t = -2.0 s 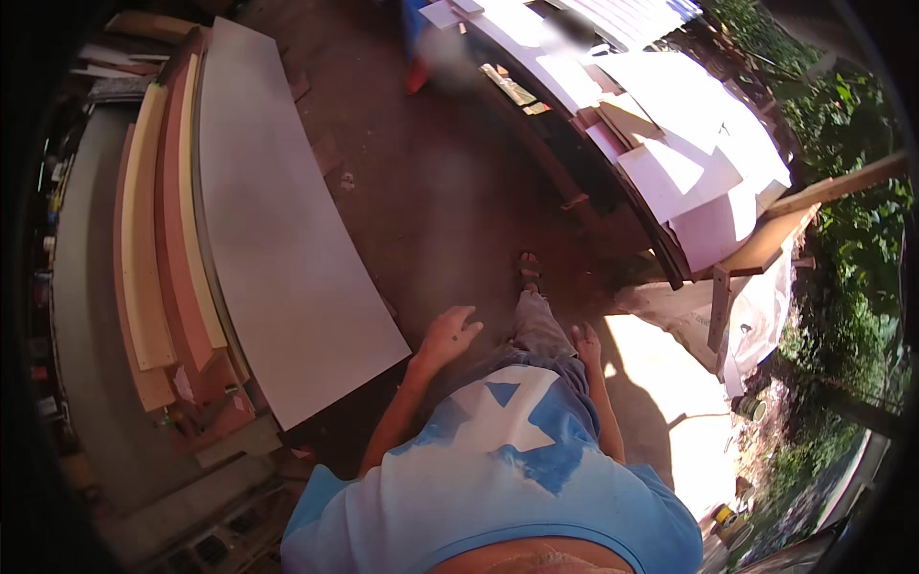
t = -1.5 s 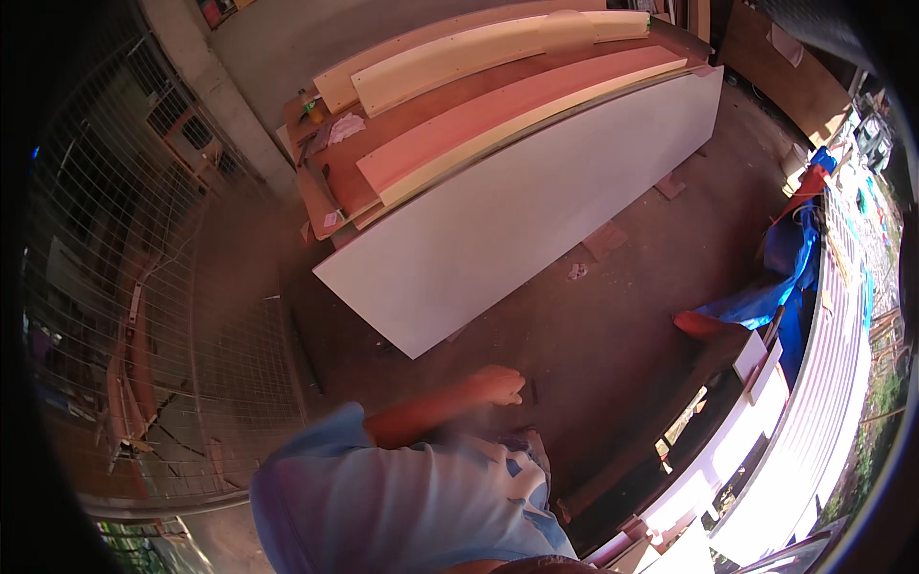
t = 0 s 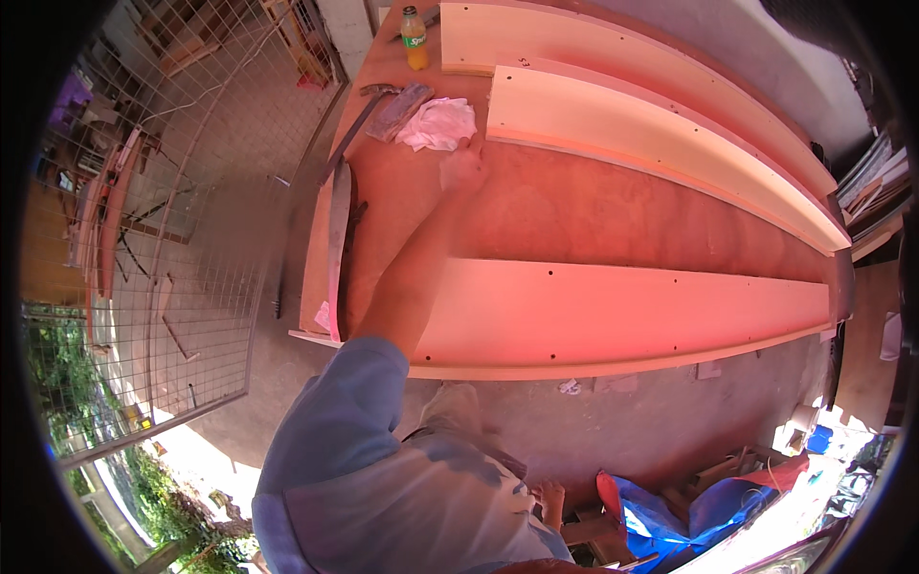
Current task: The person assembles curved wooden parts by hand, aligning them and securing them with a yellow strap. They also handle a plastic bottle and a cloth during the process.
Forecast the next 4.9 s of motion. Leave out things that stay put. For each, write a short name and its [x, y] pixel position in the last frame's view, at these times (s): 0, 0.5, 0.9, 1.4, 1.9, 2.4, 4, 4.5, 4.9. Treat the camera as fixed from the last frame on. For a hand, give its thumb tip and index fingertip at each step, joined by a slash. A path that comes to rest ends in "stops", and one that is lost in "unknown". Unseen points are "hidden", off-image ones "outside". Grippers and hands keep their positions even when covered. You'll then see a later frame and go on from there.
left hand: [483, 153]/[479, 134] [490, 151]/[489, 131] [481, 141]/[473, 120] [616, 278]/[605, 264] [650, 316]/[646, 306] [728, 324]/[727, 315] [796, 321]/[792, 326] [807, 293]/[805, 284] [808, 278]/[800, 273]
right hand: [543, 481]/[541, 478] [558, 453]/[558, 449] [517, 486]/[516, 485] [529, 487]/[522, 485] [568, 510]/[565, 507] [615, 501]/[612, 500] [758, 400]/[755, 400] [805, 358]/[800, 363] [831, 311]/[828, 310]

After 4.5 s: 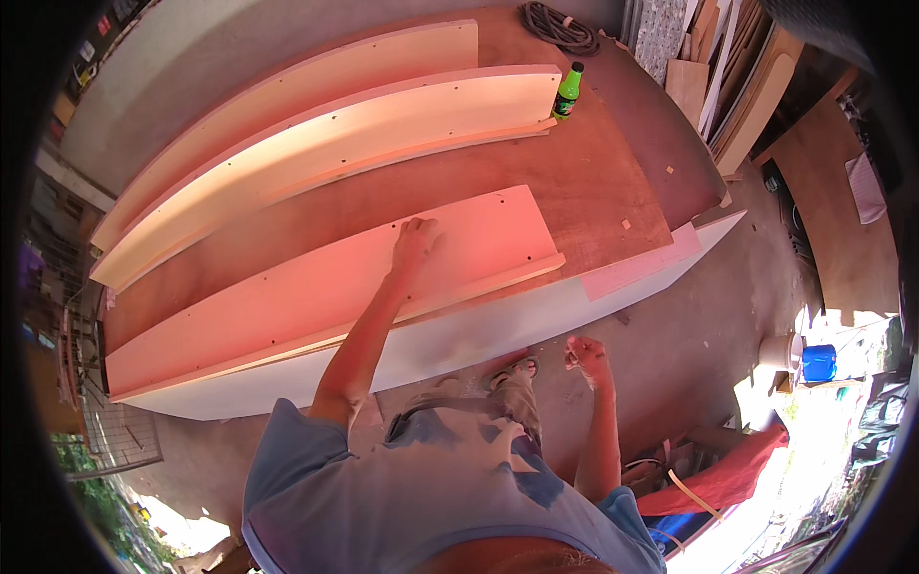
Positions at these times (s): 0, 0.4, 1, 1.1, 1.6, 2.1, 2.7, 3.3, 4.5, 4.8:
long L-shaped wooden panel: [294, 155] [294, 155] [294, 155] [369, 131] [366, 134] [361, 125] [370, 126] [370, 126] [327, 148] [317, 147]
long yellow strip: [309, 184] [309, 184] [309, 184] [309, 184] [361, 184] [363, 175] [368, 168] [376, 154] [406, 99] [402, 104]
left hand: [443, 235]/[433, 223] [463, 205]/[446, 207] [467, 178]/[456, 168] [472, 168]/[461, 150] [474, 134]/[468, 115] [471, 68]/[465, 75] [468, 70]/[463, 78] [470, 70]/[463, 77] [365, 159]/[379, 149] [349, 165]/[356, 159]
right hand: [569, 337]/[565, 349] [589, 222]/[583, 225] [544, 126]/[553, 121] [541, 130]/[548, 129] [542, 133]/[548, 136] [541, 127]/[549, 138] [539, 125]/[545, 139] [523, 113]/[533, 128] outside/[457, 23] [428, 4]/[446, 15]

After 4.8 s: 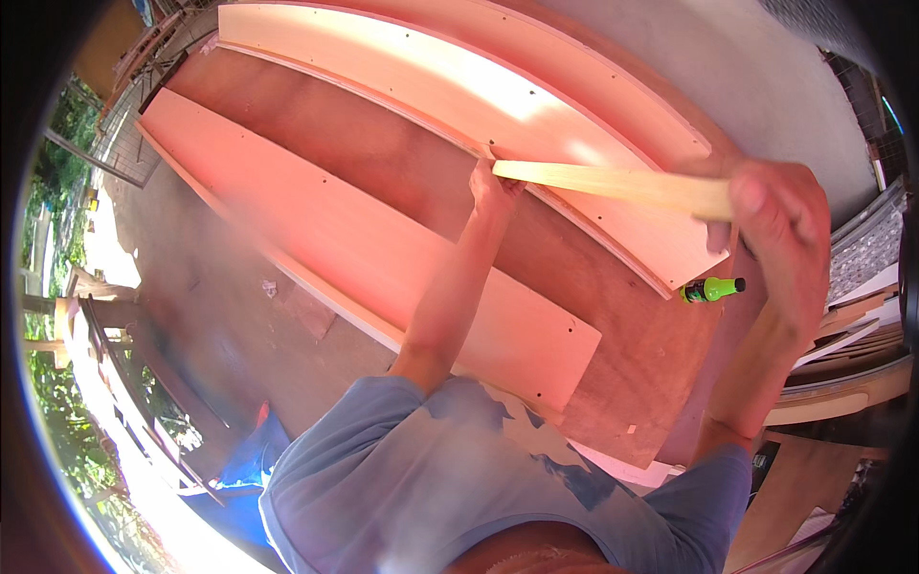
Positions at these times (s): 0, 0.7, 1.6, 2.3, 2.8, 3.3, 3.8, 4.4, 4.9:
long L-shaped wooden panel: [481, 108] [472, 109] [448, 79] [457, 95] [461, 87] [430, 81] [447, 71] [470, 98] [501, 145]
long yellow strip: [589, 178] [530, 182] [522, 193] [556, 218] stops
left hand: [490, 158]/[501, 158] [478, 152]/[481, 154] [514, 133]/[521, 140] [412, 118]/[391, 105] [423, 94]/[392, 110] [414, 104]/[399, 108] [420, 70]/[393, 55] [477, 123]/[460, 89] [483, 113]/[466, 71]
right hand: [727, 153]/[722, 172] [649, 194]/[642, 173] [764, 292]/[781, 290] [667, 233]/[671, 222] [687, 207]/[693, 212] [695, 228]/[697, 237] [731, 261]/[731, 258] [724, 290]/[723, 282] [729, 274]/[728, 263]

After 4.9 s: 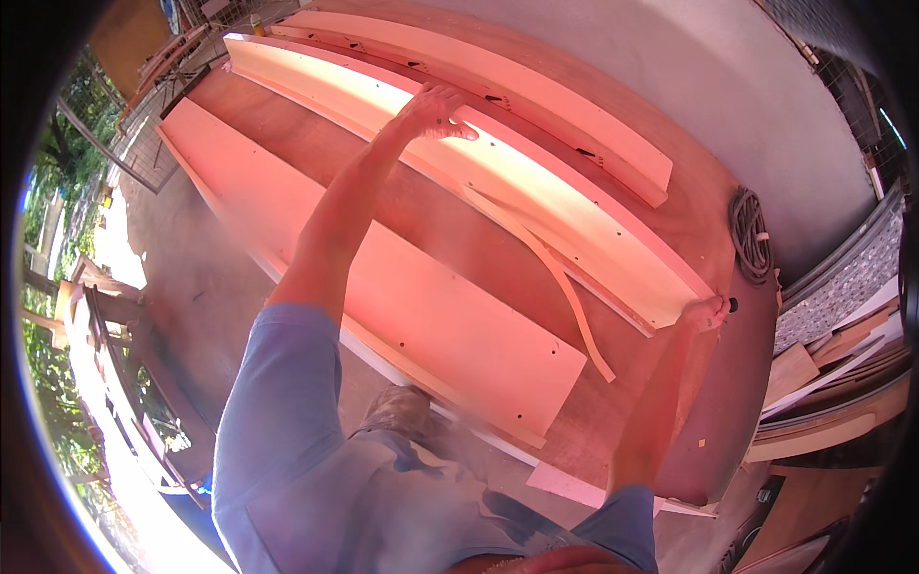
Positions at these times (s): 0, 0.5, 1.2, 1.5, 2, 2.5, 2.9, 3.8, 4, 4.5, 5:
long L-shaped wooden panel: [481, 165] [411, 129] [380, 107] [364, 97] [301, 72] [295, 75] [257, 56] [346, 132] [332, 106] [347, 119] [339, 107]
long yellow strip: [546, 258] [546, 258] [546, 258] [546, 258] [546, 258] [546, 258] [546, 258] [546, 258] [558, 277] [568, 290] [562, 271]
left hand: [474, 141]/[461, 101] [471, 132]/[484, 99] [388, 91]/[397, 57] [350, 82]/[362, 50] [309, 56]/[318, 38] [306, 58]/[319, 38] [288, 57]/[292, 41] [260, 69]/[269, 59] [288, 86]/[310, 66] [316, 101]/[329, 78] [315, 100]/[322, 78]
right hand: [722, 298]/[721, 288] [553, 314]/[575, 296] [354, 399]/[370, 394] [277, 269]/[285, 252] [314, 252]/[335, 248] [323, 216]/[342, 210] [315, 72]/[333, 40] [380, 131]/[393, 126] [492, 234]/[500, 238] [520, 241]/[515, 249] [503, 219]/[504, 234]

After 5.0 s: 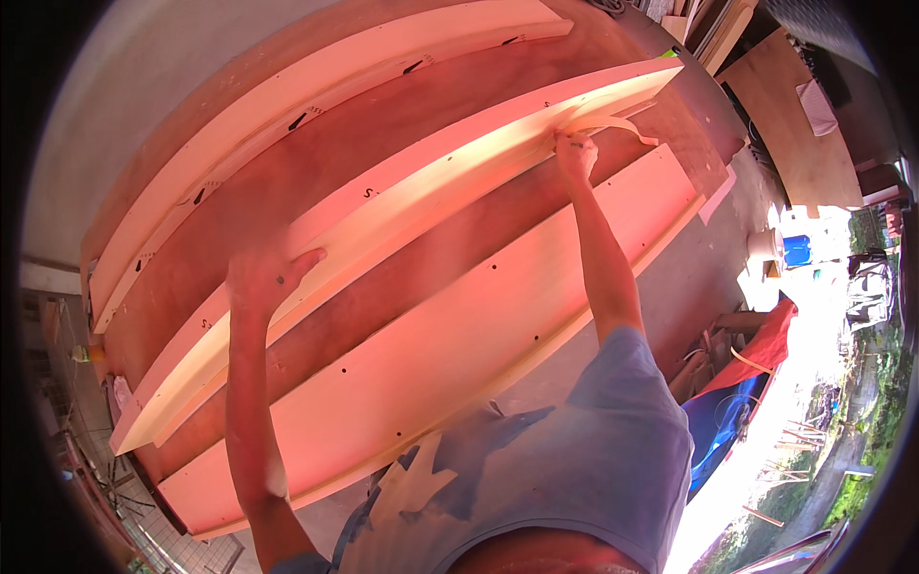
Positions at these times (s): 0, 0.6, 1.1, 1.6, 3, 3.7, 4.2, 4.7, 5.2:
long L-shaped wooden panel: [388, 208] [350, 245] [279, 296] [244, 346] [298, 328] [243, 341] [219, 362] [189, 375] [177, 396]
long yellow strip: [600, 122] [583, 104] [552, 164] [483, 174] [542, 249] [502, 266] [436, 283] [453, 237] [409, 250]
left hand: [320, 253]/[280, 231] [325, 249]/[289, 228] [331, 238]/[295, 219] [334, 251]/[321, 209] [314, 270]/[320, 260] [315, 261]/[312, 243] [290, 302]/[278, 222] [208, 347]/[192, 327] [210, 344]/[195, 338]
right hand: [557, 131]/[560, 140] [542, 126]/[548, 147] [450, 201]/[453, 200] unknown

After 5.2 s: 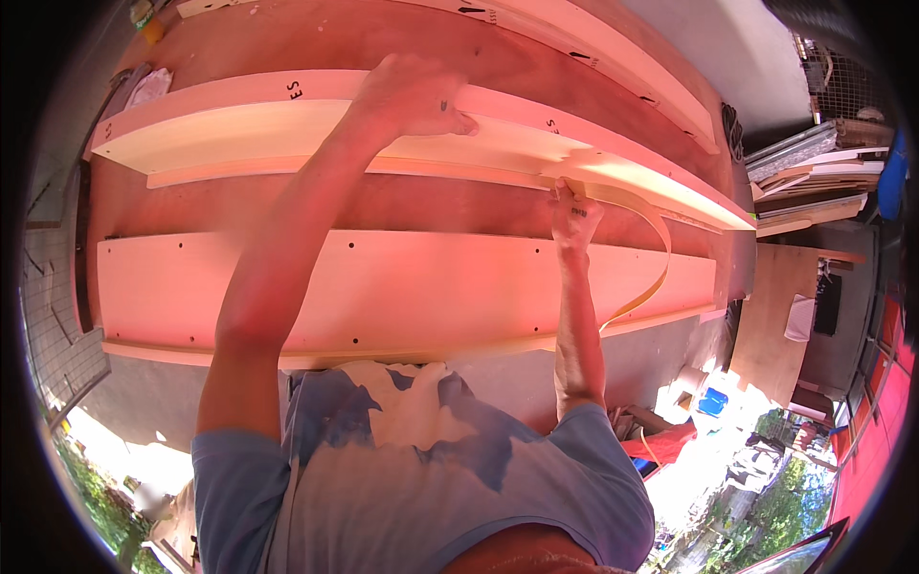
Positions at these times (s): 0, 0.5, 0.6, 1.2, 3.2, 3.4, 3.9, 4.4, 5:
long L-shaped wooden panel: [438, 136] [455, 134] [442, 136] [409, 146] [249, 145] [325, 97] [370, 102] stops
long yellow strip: [649, 215] [610, 255] [604, 284] [712, 284] hidden [634, 299] outside outside [495, 28]
left hand: [467, 129]/[434, 105] [465, 129]/[433, 103] [465, 130]/[434, 106] [486, 105]/[488, 55] [153, 122]/[168, 95] [203, 80]/[224, 57] [247, 127]/[245, 134] [252, 107]/[246, 112] [243, 119]/[234, 140]
right hand: [562, 178]/[558, 181] [541, 210]/[540, 203] [534, 219]/[534, 211] [625, 224]/[630, 201] unknown

